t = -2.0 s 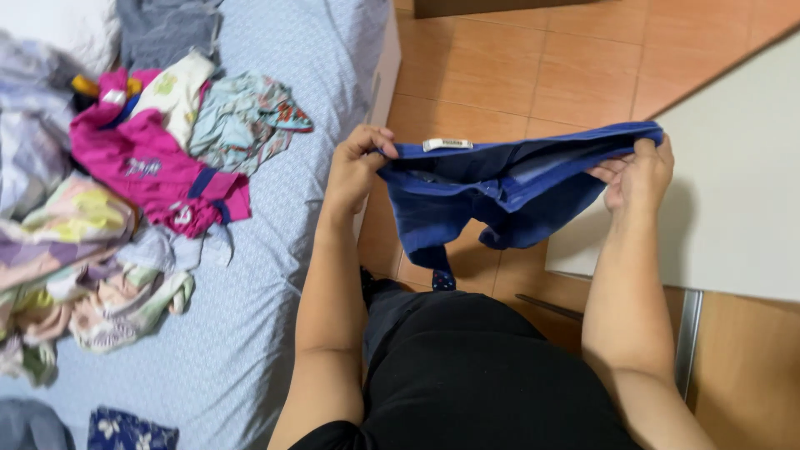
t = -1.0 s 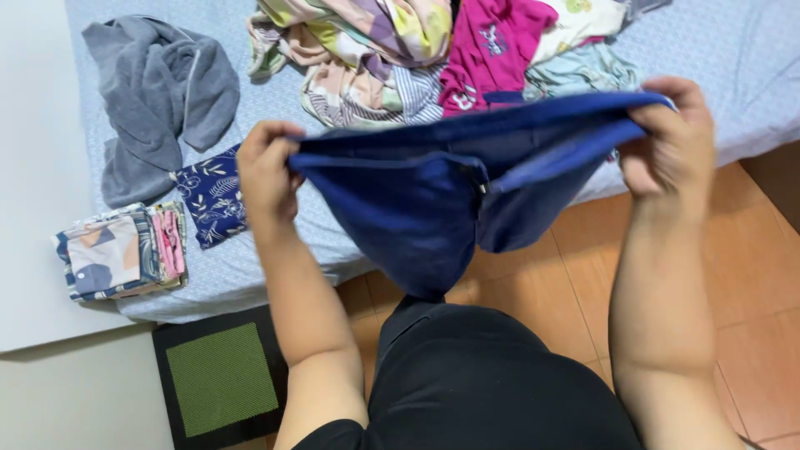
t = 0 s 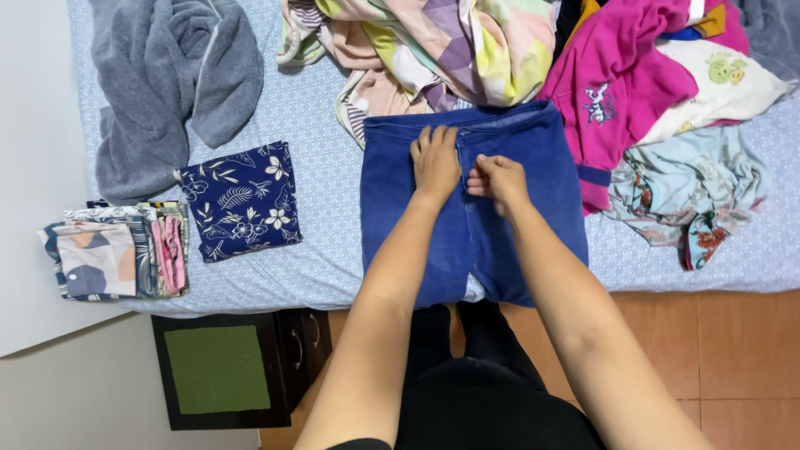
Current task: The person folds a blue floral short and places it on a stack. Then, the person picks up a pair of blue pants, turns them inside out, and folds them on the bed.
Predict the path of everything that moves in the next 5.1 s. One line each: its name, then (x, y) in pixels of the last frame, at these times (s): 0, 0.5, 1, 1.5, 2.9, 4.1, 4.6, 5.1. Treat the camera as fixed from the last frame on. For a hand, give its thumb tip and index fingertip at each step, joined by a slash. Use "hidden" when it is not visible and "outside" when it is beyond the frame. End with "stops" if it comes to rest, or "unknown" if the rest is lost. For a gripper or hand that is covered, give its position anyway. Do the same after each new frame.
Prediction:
blue denim pants: (472, 210) (463, 200) (467, 195) (473, 204) (475, 220) (481, 225) stops
left hand: (456, 150)/(454, 129) (456, 148)/(458, 143) (453, 146)/(453, 142) (463, 172)/(463, 166) (474, 199)/(472, 194) (473, 203)/(472, 197) (477, 200)/(470, 200) (471, 190)/(471, 192)
right hand: (479, 155)/(477, 165) (465, 141)/(466, 145) (465, 153)/(471, 158) (482, 181)/(488, 182) (485, 201)/(484, 192) (477, 202)/(491, 202) (476, 209)/(493, 182) (469, 221)/(480, 192)

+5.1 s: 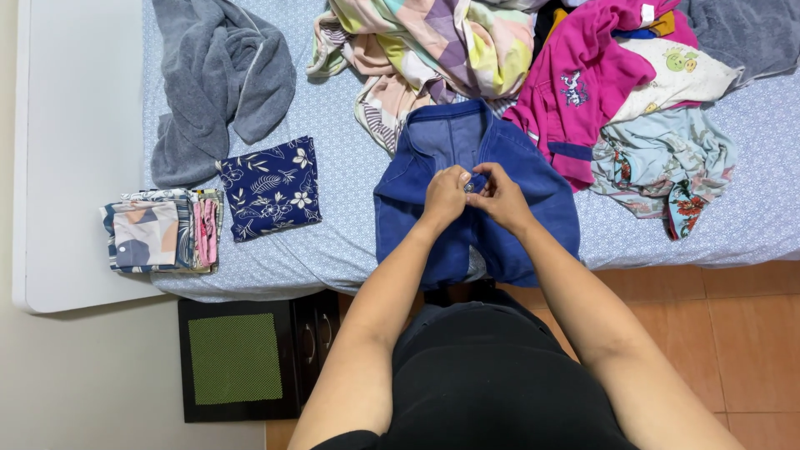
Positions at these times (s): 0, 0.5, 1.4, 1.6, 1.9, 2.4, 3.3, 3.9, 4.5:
left hand: (466, 172)/(466, 177) (474, 174)/(472, 176) (472, 170)/(469, 166) (474, 170)/(466, 172) (465, 172)/(460, 176) (477, 174)/(473, 170) (477, 167)/(467, 165) (481, 161)/(470, 163) (469, 157)/(462, 164)
right hand: (465, 198)/(474, 173) (472, 185)/(475, 185) (480, 165)/(476, 171) (480, 166)/(475, 174) (472, 175)/(478, 170) (475, 160)/(485, 164) (474, 184)/(478, 167) (474, 178)/(475, 163) (468, 183)/(476, 164)

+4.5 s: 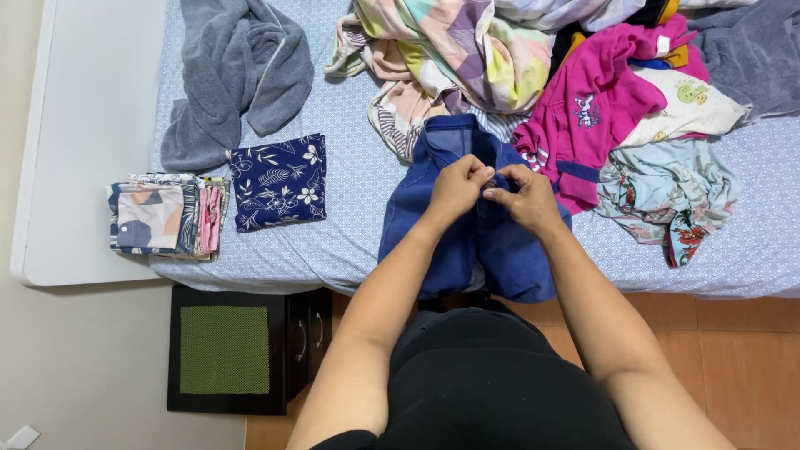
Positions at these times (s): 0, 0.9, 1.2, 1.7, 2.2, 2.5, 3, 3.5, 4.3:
blue denim pants: (478, 217) (477, 223) (471, 225) (460, 221) (517, 233) (590, 257) (602, 315) (620, 345) (617, 339)
left hand: (490, 169)/(482, 175) (429, 207)/(418, 191) (394, 179)/(381, 173) (376, 169)/(361, 168) (428, 153)/(417, 159) (554, 215)/(573, 198) (632, 329)/(652, 314) (626, 302)/(634, 275) (608, 281)/(637, 275)
right hand: (486, 194)/(496, 177) (546, 215)/(536, 205) (566, 154)/(565, 148) (564, 168)/(576, 158) (664, 203)/(676, 214) (692, 263)/(692, 285) (624, 326)/(651, 327) (649, 357)/(672, 365) (672, 355)/(693, 363)

